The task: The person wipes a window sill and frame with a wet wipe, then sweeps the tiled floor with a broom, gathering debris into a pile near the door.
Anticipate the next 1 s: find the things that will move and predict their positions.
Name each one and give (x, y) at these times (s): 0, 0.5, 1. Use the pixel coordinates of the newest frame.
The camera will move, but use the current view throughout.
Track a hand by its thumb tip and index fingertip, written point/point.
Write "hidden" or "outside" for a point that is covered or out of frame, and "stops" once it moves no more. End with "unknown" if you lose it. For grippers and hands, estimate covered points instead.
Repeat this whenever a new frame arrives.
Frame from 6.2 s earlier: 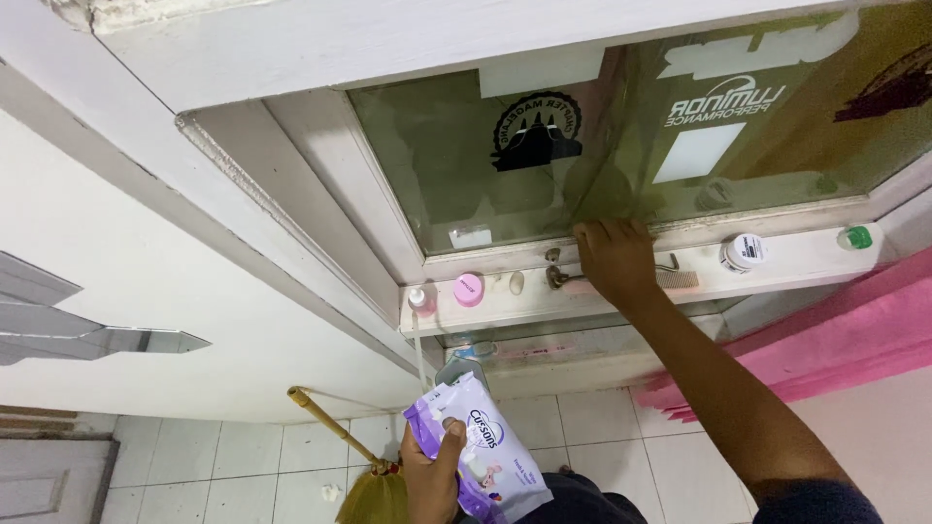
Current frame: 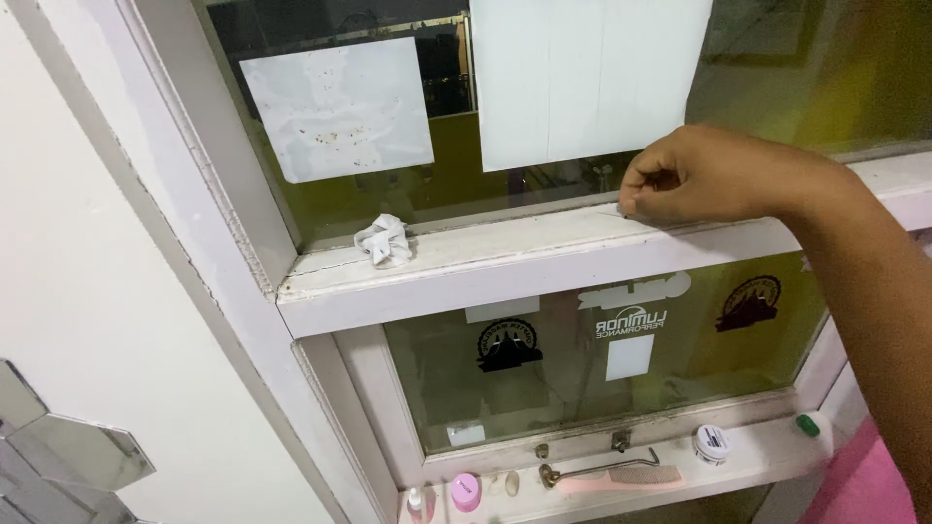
right hand: (621, 208)/(635, 210) (619, 225)/(641, 230) (619, 408)/(620, 403)

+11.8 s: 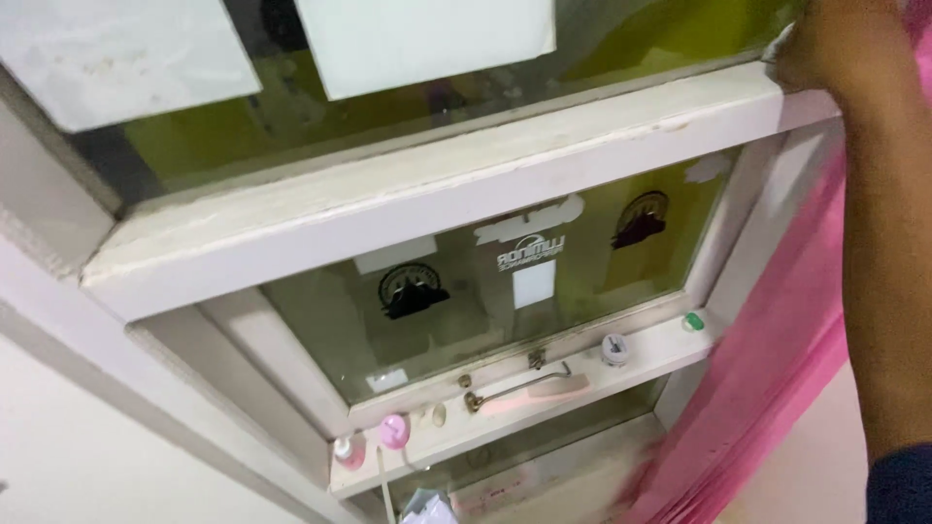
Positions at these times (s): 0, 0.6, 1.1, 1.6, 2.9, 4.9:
crumpled white wet wipe: (779, 44) (389, 127) (454, 256) outside hidden outside
green plastic tool: hidden hidden outside hidden outside (586, 421)
right hand: (803, 54)/(814, 48) (342, 142)/(352, 147) (386, 307)/(391, 310) outside outside (584, 409)/(602, 422)

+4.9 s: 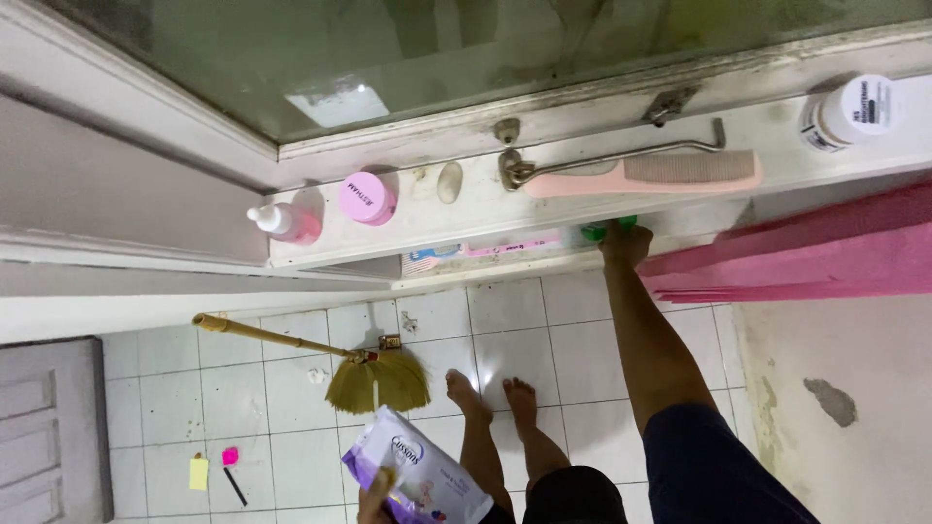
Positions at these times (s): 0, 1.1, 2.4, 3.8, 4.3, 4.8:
purple and white wet wipes pack: (417, 473) (609, 311) (689, 239) stops
straw broom with bamboo handle: (354, 357) (354, 357) (354, 357) (349, 355) (362, 379) (485, 401)
left hand: (410, 496)/(406, 466) (523, 356)/(513, 336) (539, 385)/(542, 384) (266, 505)/(270, 486) outside/(240, 510) (279, 493)/(287, 474)
right hand: (608, 211)/(626, 228) (609, 321)/(605, 312) (637, 285)/(634, 295) (283, 312)/(295, 314) (331, 399)/(329, 404) outside

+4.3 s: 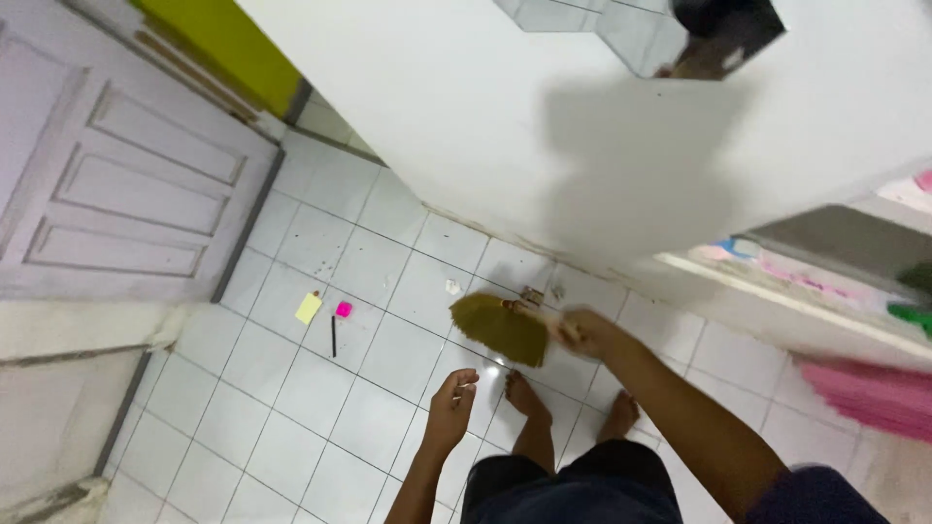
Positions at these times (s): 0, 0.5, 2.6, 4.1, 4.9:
straw broom with bamboo handle: (518, 313) (640, 389) (658, 398) (268, 514) (293, 494)
left hand: (472, 383)/(474, 371) (523, 374)/(528, 362) (480, 422)/(475, 410) (376, 511)/(364, 500) outside
right hand: (559, 318)/(557, 321) outside (757, 421)/(771, 417) (446, 432)/(456, 436) (419, 395)/(428, 387)

